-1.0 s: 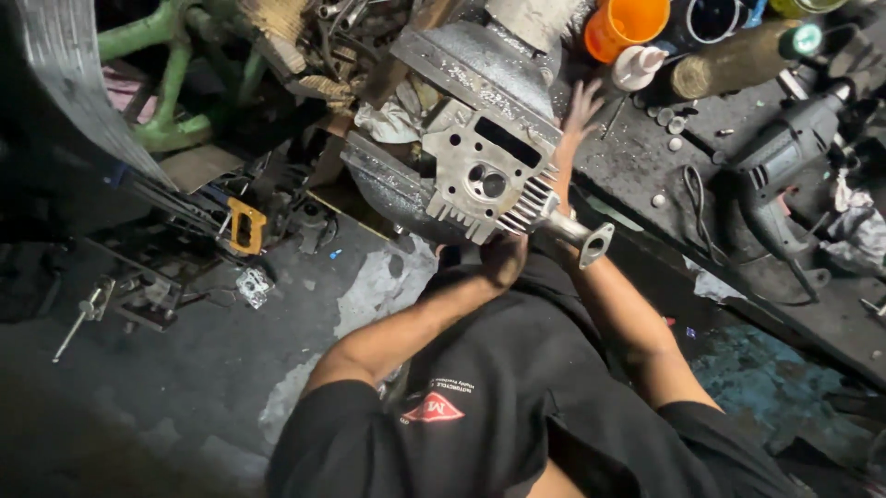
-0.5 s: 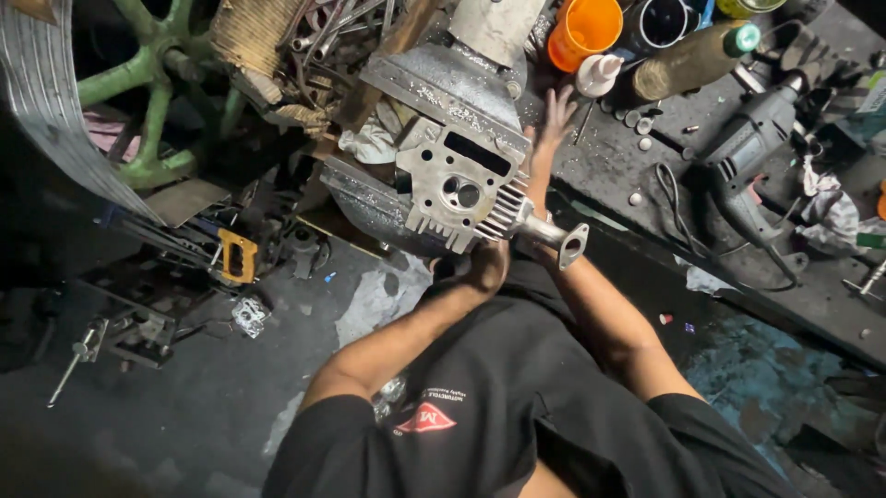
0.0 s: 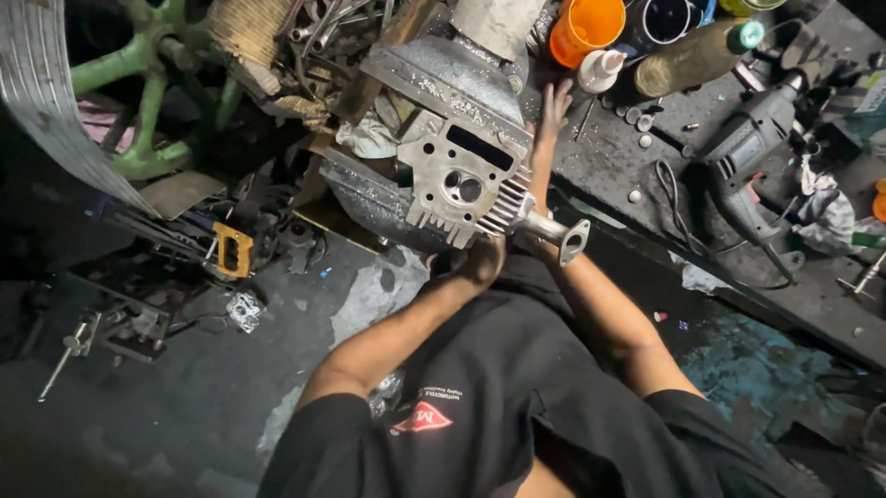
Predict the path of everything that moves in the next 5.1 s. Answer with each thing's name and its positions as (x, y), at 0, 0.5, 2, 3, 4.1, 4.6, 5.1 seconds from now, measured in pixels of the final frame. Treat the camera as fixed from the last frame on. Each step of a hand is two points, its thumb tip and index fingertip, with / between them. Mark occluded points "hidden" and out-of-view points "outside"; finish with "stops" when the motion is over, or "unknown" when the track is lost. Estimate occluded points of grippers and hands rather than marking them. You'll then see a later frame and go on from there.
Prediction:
right hand: (504, 206)/(497, 194) (513, 205)/(503, 194) (517, 213)/(508, 199) (533, 252)/(524, 239) (527, 251)/(519, 244) (535, 242)/(525, 235) (545, 229)/(537, 225)

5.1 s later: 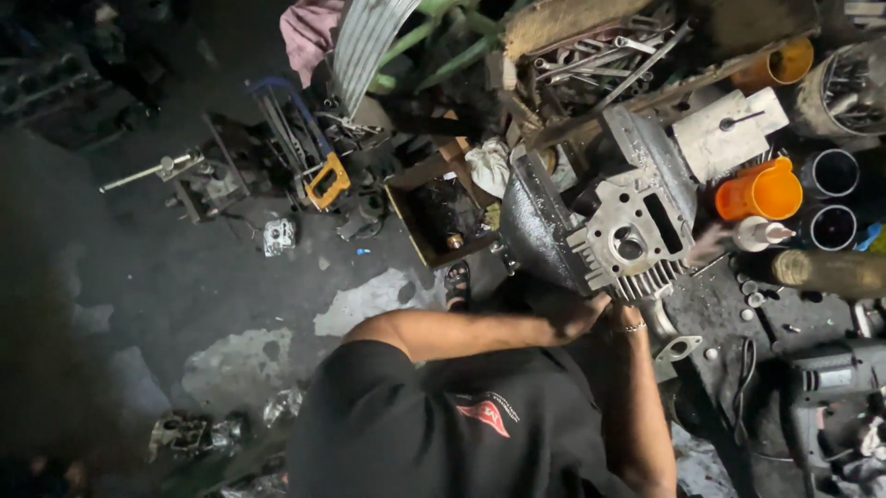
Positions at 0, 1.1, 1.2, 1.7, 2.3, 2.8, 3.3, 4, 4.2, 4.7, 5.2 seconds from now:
thin metal file: hidden hidden hidden hidden (556, 159) (562, 151) (558, 145) (574, 136) (571, 138) (592, 150) hidden
small red and silver piece: hidden hidden hidden hidden (460, 248) (485, 267) (479, 269) (487, 267) hidden hidden hidden
right hand: (613, 272)/(605, 266) (609, 226)/(608, 229) (613, 220)/(602, 222) (602, 214)/(592, 223) (555, 183)/(548, 198) (562, 174)/(553, 186) (556, 186)/(550, 182) (577, 169)/(568, 174) (579, 172)/(568, 173) (593, 184)/(591, 169) (634, 205)/(629, 208)

